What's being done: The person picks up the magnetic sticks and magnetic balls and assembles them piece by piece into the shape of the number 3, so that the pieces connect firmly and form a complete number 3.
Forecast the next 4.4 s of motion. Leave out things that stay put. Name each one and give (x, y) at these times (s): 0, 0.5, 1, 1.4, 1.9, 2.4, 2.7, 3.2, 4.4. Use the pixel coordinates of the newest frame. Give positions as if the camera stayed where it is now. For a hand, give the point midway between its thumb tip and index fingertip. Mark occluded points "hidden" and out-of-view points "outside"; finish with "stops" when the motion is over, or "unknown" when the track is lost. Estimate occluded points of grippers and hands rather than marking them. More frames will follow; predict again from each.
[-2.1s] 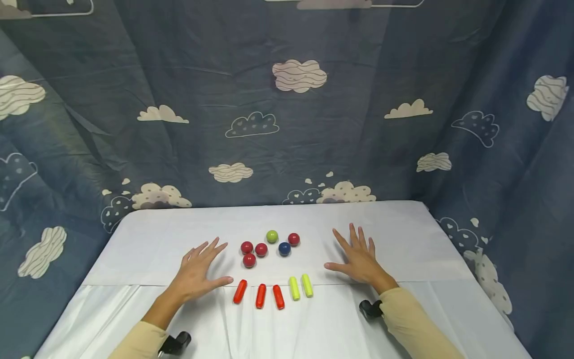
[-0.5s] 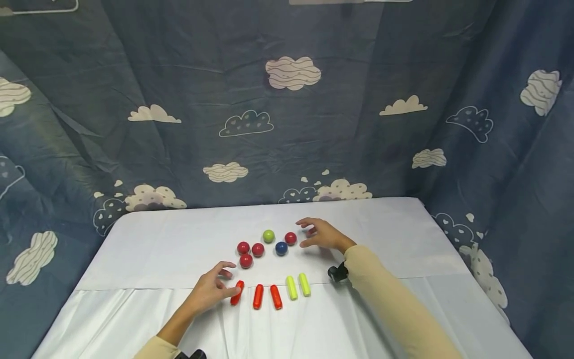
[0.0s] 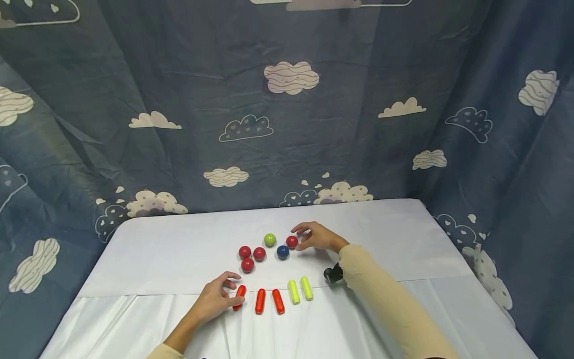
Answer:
red magnetic stick: (239, 297) (240, 296) (239, 296) (238, 295) (238, 296) (244, 305) (261, 320) (273, 335) (272, 337)
left hand: (252, 286) (254, 291) (252, 292) (251, 292) (250, 294) (258, 306) (273, 319) (285, 336) (283, 335)

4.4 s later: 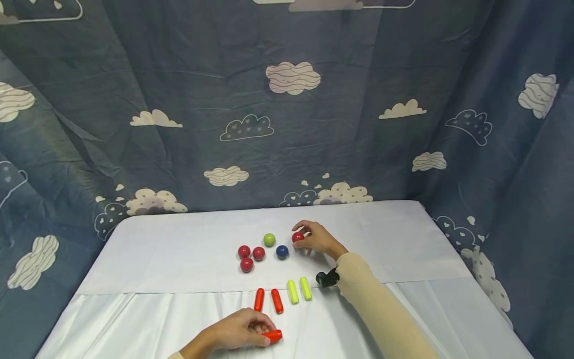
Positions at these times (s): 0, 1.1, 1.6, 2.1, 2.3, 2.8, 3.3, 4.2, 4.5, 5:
red magnetic ball: (298, 238) (309, 266) (305, 294) (299, 314) (297, 318) (294, 325) stops
left hand: (282, 335) (282, 335) (282, 333) (283, 333) (282, 333) (283, 333) (284, 331) (269, 324) (256, 292) (255, 265)
right hand: (301, 238) (314, 265) (312, 294) (306, 312) (304, 318) (301, 324) stops

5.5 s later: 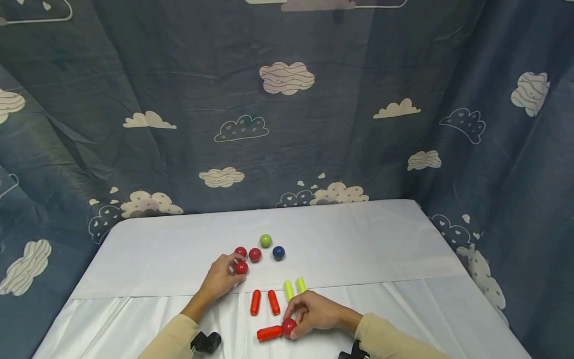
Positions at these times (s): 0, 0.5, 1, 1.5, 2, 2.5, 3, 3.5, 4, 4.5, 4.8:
red magnetic ball: (241, 268) (236, 271) (233, 275) (231, 292) (238, 315) (243, 330) (247, 332) stops
left hand: (254, 268) (251, 271) (248, 275) (247, 292) (253, 315) (258, 330) (262, 332) (267, 330) (274, 331) stops
right hand: (296, 325) (296, 324) (296, 325) (296, 324) (296, 325) (296, 325) (296, 325) (296, 324) (296, 325) (299, 322) (302, 302)

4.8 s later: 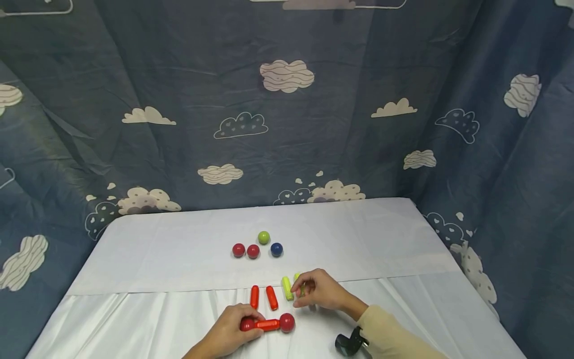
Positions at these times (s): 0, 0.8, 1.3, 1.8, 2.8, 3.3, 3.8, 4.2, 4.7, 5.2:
yellow-green magnetic stick: (287, 288) (287, 288) (286, 287) (288, 279) (286, 295) (284, 298) stops
right hand: (301, 297) (293, 287) (293, 287) (294, 279) (291, 297) (291, 297) (290, 296) (292, 291) (296, 262) (288, 249)

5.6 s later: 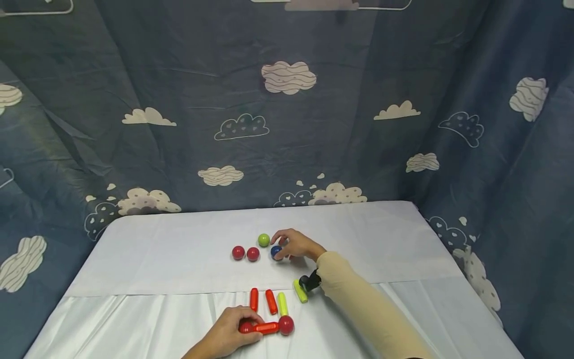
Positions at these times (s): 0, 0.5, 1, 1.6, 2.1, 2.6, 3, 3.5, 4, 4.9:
blue magnetic ball: (276, 252) (277, 253) (277, 255) (276, 264) (277, 272) (277, 279) stops
right hand: (282, 250) (280, 255) (280, 260) (279, 264) (281, 272) (282, 280) stops

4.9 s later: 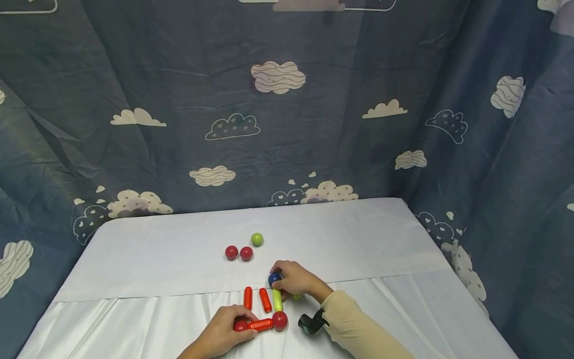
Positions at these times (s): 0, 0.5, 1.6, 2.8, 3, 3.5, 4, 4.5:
yellow-green magnetic stick: (296, 296) (296, 296) (294, 288) (285, 267) (282, 263) (274, 261) stops
right hand: (279, 280) (279, 279) (295, 274) (289, 262) (287, 256) (281, 255) stops

